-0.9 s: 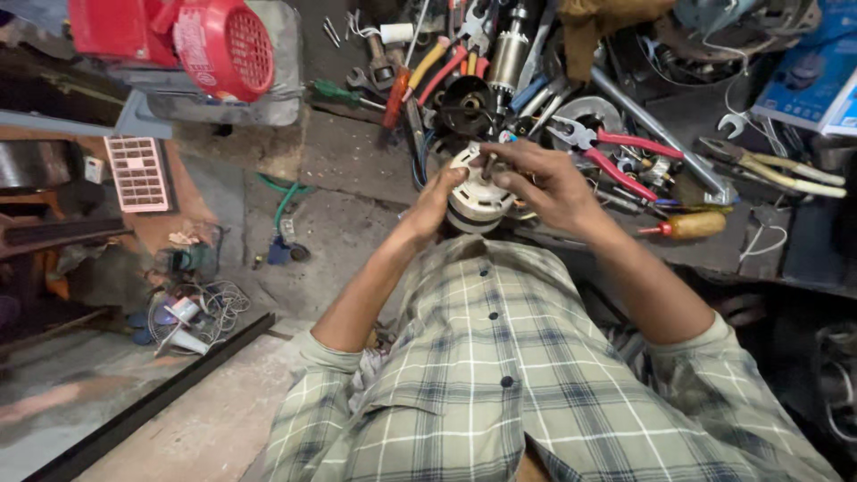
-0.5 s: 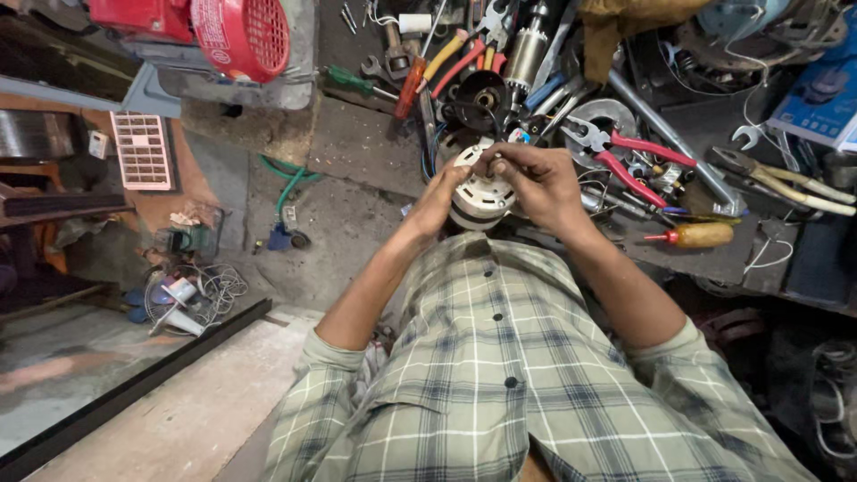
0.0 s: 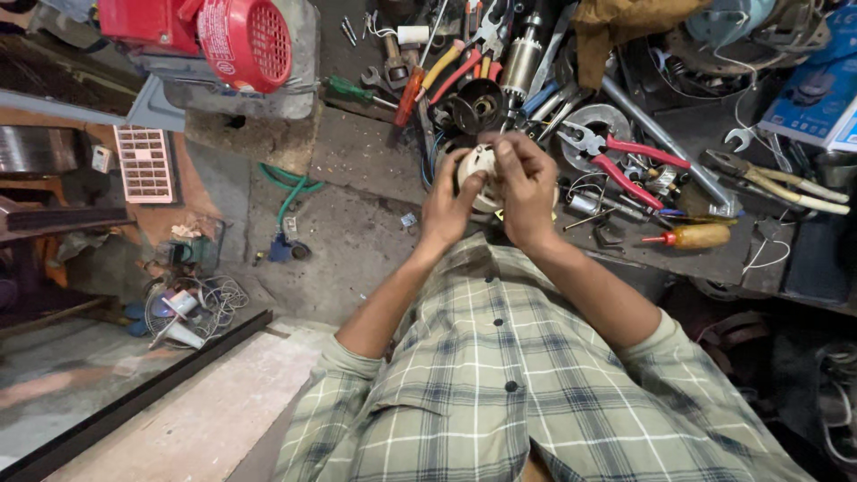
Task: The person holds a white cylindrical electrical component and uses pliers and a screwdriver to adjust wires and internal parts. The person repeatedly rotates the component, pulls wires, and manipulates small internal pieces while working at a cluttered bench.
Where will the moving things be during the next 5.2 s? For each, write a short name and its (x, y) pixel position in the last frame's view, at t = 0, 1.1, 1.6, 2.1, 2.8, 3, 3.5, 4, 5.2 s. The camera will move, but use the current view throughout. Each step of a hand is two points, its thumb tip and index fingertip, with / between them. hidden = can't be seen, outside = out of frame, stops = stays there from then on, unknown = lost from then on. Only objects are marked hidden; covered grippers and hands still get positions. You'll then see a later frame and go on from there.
white cylindrical motor: (482, 178) (463, 208) (429, 194) (449, 180) (450, 173) (449, 173) (462, 179) (458, 172) (439, 186)
red-handled pliers: (609, 154) (609, 154) (602, 150) (644, 248) (500, 190) (556, 226) (593, 139) (601, 147) (601, 147)
left hand: (475, 175)/(470, 155) (463, 193)/(485, 178) (384, 189)/(419, 164) (411, 161)/(443, 140) (417, 155)/(441, 139) (415, 156)/(437, 142) (459, 170)/(443, 144) (480, 176)/(439, 145) (420, 195)/(397, 152)
right hand: (508, 140)/(494, 155) (456, 235)/(495, 243) (600, 181)/(629, 116) (584, 187)/(603, 197) (520, 208)/(530, 190) (524, 200)/(544, 180) (579, 167)/(597, 138) (488, 192)/(501, 210) (446, 242)/(467, 151)

